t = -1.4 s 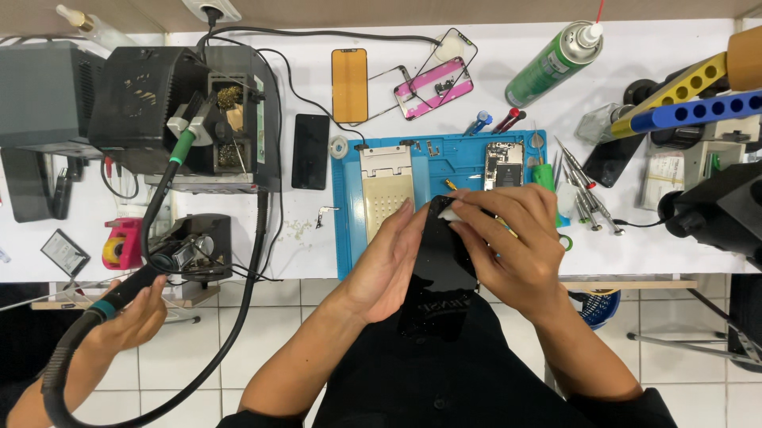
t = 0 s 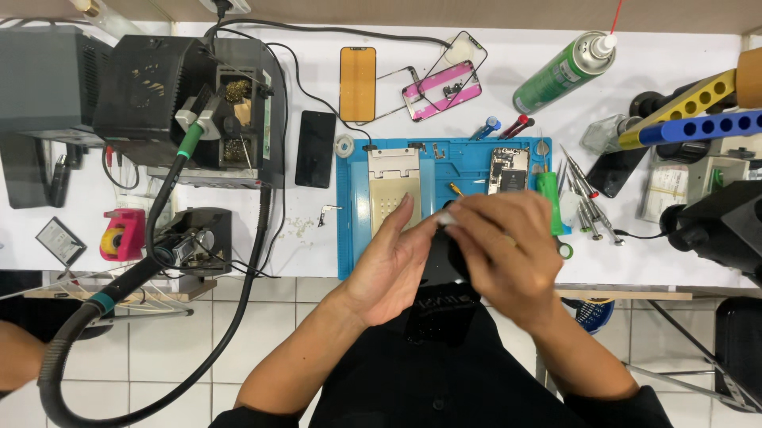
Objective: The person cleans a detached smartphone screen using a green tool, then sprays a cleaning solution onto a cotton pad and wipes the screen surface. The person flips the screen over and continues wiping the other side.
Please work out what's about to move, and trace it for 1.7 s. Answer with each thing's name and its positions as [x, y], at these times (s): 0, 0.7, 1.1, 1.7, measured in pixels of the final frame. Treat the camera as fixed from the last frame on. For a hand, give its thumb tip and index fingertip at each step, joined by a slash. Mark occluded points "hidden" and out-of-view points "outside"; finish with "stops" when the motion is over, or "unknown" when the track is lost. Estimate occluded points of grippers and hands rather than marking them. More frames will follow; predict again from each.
white cotton pad: [445, 219] [451, 211] [456, 203] [455, 181]
right hand: [451, 224]/[453, 219] [453, 218]/[458, 212] [455, 210]/[461, 201] [454, 190]/[460, 171]

